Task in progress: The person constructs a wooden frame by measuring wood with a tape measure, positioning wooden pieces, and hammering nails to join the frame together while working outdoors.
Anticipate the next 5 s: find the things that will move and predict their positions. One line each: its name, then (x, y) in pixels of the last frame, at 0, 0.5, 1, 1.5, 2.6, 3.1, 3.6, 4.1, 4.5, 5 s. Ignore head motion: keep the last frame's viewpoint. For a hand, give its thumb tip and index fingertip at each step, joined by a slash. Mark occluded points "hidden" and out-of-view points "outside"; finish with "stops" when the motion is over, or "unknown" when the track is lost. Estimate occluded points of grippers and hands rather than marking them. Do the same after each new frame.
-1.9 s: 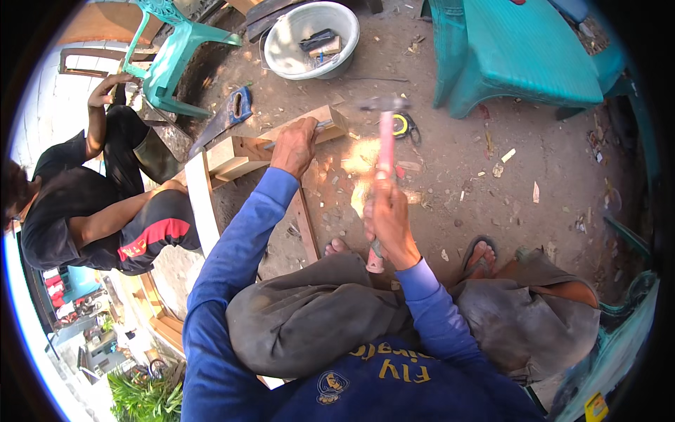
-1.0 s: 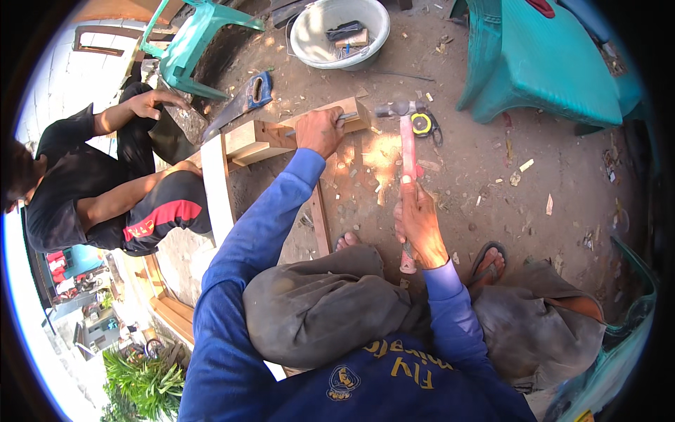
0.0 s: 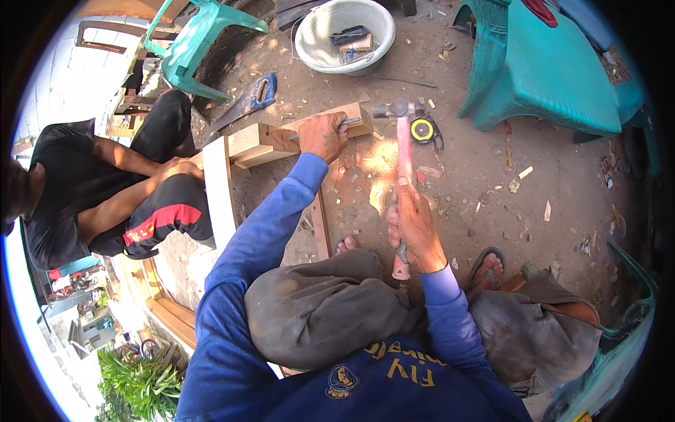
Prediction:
hammer with pink handle: (405, 179) (400, 193) (503, 177) (403, 181) (518, 192) (413, 178) (432, 170) (493, 192) (395, 181) (405, 184)
right hand: (412, 177)/(401, 197) (399, 192)/(394, 215) (511, 175)/(484, 181) (405, 178)/(395, 198) (481, 173)/(455, 184) (420, 174)/(409, 196) (419, 173)/(404, 194) (452, 172)/(431, 185) (403, 177)/(393, 200) (403, 181)/(397, 205)

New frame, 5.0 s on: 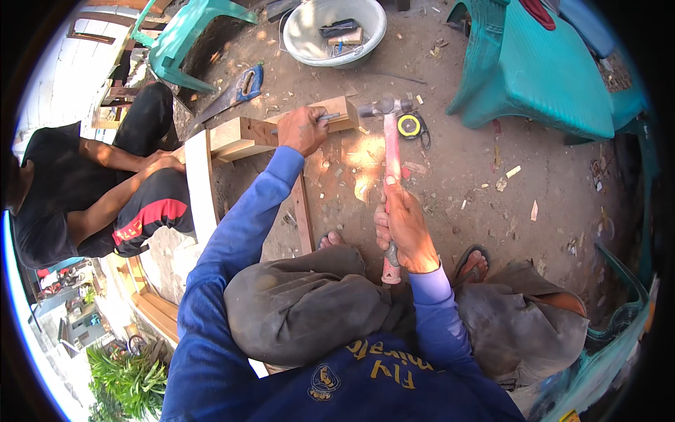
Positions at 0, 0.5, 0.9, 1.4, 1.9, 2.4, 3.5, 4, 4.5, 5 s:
hammer with pink handle: (393, 179) (520, 189) (408, 170) (379, 181) (483, 189) (389, 172) (426, 160) (391, 176) (379, 178) (379, 178)
thin dark metal rod: (398, 76) (398, 76) (398, 76) (398, 76) (398, 76) (398, 76) (398, 76) (398, 76) (398, 76) (413, 90)
left hand: (326, 117)/(324, 118) (327, 119)/(324, 121) (327, 118)/(325, 119) (328, 118)/(329, 118) (328, 119)/(325, 121) (326, 118)/(323, 120) (328, 133)/(327, 128) (239, 175)/(236, 164) (208, 133)/(200, 111) (213, 109)/(210, 97)
right hand: (392, 176)/(385, 200) (502, 168)/(476, 176) (401, 168)/(388, 194) (437, 171)/(420, 190) (490, 179)/(461, 182) (460, 175)/(437, 189) (413, 174)/(406, 185) (393, 194)/(403, 183) (420, 80)/(427, 66) (422, 101)/(419, 88)

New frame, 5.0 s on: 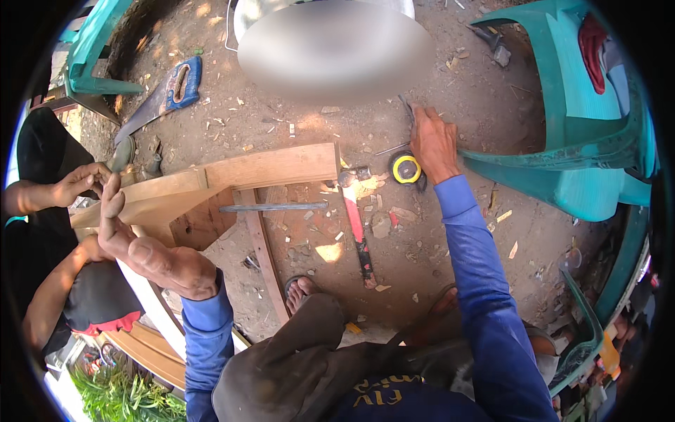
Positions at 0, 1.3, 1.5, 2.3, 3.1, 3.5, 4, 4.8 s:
hammer with pink handle: (356, 225) (356, 225) (356, 225) (349, 182) (346, 192) (357, 189) (419, 275) (418, 321)
thin dark metal rod: (411, 114) (164, 204) (171, 191) (142, 169) (146, 182) (172, 145) (195, 155) (217, 152)
left hand: (128, 260)/(116, 194) (154, 199)/(171, 181) (150, 179)/(168, 163) (148, 165)/(144, 147) (143, 173)/(145, 147) (180, 139)/(176, 103) (200, 166)/(198, 131) (221, 174)/(225, 148)
right hand: (417, 126)/(416, 107) (280, 205)/(265, 187) (363, 145)/(348, 143) (347, 184)/(360, 169) (338, 190)/(355, 171) (345, 179)/(349, 172) (393, 205)/(375, 190) (409, 263)/(362, 253)

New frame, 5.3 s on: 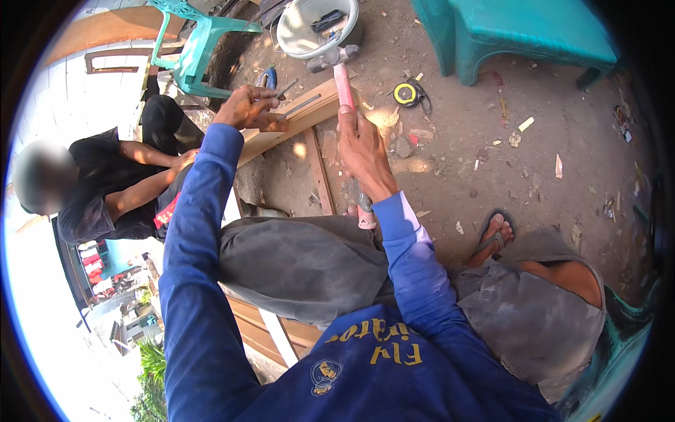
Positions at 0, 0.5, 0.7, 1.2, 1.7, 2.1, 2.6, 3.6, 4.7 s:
hammer with pink handle: (350, 122) (357, 118) (348, 131) (355, 130) (430, 106) (354, 125) (349, 122) (367, 116) (371, 120)
thin dark metal rod: (275, 98) (279, 95) (283, 92) (282, 95) (282, 95) (280, 99) (283, 93) (285, 95) (289, 96)
left hand: (276, 100)/(277, 94) (280, 100)/(283, 95) (289, 91)/(288, 88) (292, 95)/(288, 89) (245, 75)/(251, 76) (273, 88)/(280, 91) (287, 88)/(285, 100) (286, 90)/(280, 105) (259, 81)/(267, 90)
right hand: (345, 102)/(347, 121) (343, 107)/(343, 125) (344, 108)/(343, 127) (344, 119)/(344, 134) (437, 95)/(412, 104) (350, 108)/(346, 132) (382, 101)/(368, 118) (366, 109)/(365, 131) (367, 106)/(367, 119)

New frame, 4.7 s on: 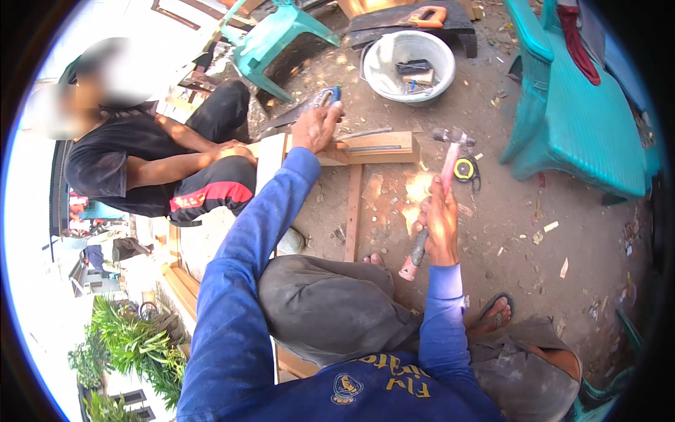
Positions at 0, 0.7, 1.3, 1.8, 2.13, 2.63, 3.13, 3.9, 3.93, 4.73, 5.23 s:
hammer with pink handle: (440, 196) (447, 199) (447, 193) (439, 182) (444, 191) (523, 213) (447, 200) (470, 197) (489, 197) (551, 229) (440, 202)
thin dark metal rod: (361, 134) (367, 134) (376, 144) (366, 139) stops
left hand: (339, 107)/(339, 118) (387, 165)/(388, 143) (391, 168)/(382, 151) (396, 155)/(376, 138) (393, 157)/(373, 142) stops
right hand: (436, 179)/(430, 190) (440, 177)/(441, 190) (434, 176)/(436, 184) (437, 170)/(425, 182) (445, 179)/(432, 197) (526, 194)/(501, 201) (461, 184)/(446, 201) (467, 185)/(452, 203) (485, 181)/(467, 198) (528, 195)/(504, 201) (449, 184)/(439, 205)

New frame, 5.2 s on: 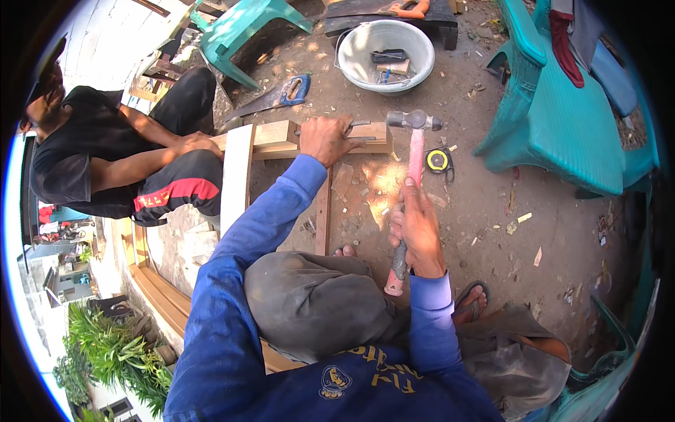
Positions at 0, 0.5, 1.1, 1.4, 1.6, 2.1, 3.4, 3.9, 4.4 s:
hammer with pink handle: (411, 193) (446, 187) (455, 186) (452, 188) (453, 184) (414, 193) (434, 159) stops
left hand: (362, 144)/(340, 133) (361, 145)/(339, 133) (363, 144)/(341, 132) (363, 145)/(341, 132) (360, 145)/(340, 132) (362, 145)/(341, 133) (266, 196)/(262, 183) (317, 149)/(301, 113) (314, 104)/(307, 121)
right hand: (424, 176)/(413, 197) (463, 172)/(446, 188) (487, 172)/(465, 185) (466, 174)/(448, 190) (441, 174)/(430, 193) (416, 174)/(412, 198) (419, 108)/(426, 93) (345, 131)/(371, 130) (355, 129)/(364, 129)

